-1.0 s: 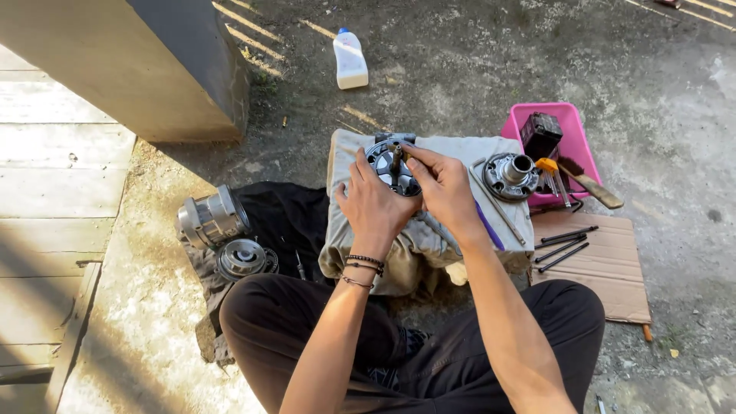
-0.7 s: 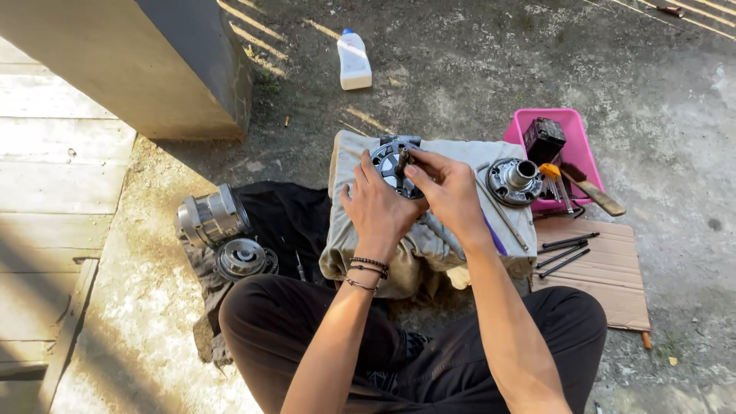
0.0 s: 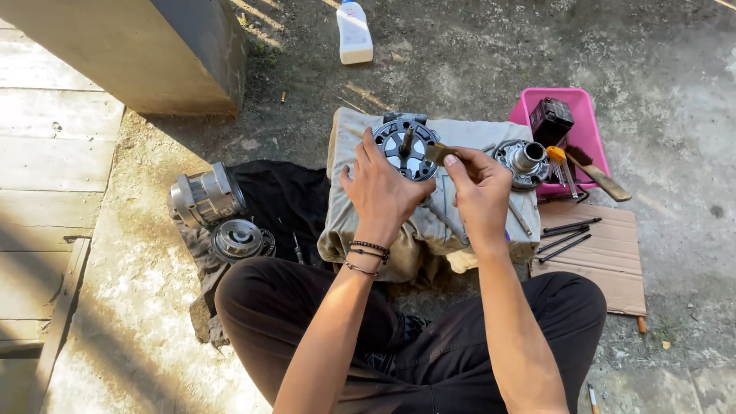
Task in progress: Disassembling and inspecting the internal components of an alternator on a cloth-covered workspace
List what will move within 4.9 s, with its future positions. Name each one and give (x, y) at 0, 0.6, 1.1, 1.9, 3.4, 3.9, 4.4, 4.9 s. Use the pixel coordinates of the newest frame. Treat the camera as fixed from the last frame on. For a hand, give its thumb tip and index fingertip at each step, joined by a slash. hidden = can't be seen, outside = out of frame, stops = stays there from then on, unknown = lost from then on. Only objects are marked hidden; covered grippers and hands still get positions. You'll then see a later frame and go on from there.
small brown piece of sandpaper: (439, 153) (445, 151) (409, 138) (407, 133) hidden (403, 137) hidden hidden
left hand: (431, 181)/(367, 129) (414, 135)/(407, 124) (409, 147)/(406, 138) (409, 146)/(402, 138) (417, 148)/(408, 143) (418, 147)/(407, 143) (419, 148)/(405, 140) (419, 143)/(404, 138)
right hand: (451, 160)/(448, 154) (450, 158)/(455, 150) (413, 138)/(418, 135) (412, 131)/(402, 121) (410, 148)/(408, 135) (413, 136)/(408, 133) (418, 132)/(415, 137) (409, 138)/(407, 138)

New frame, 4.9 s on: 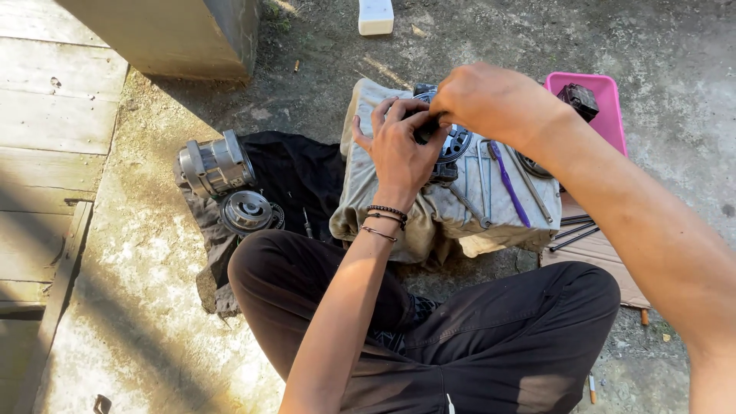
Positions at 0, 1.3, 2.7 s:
right hand: (446, 118)/(441, 119) (454, 118)/(452, 118) (545, 211)/(545, 191)

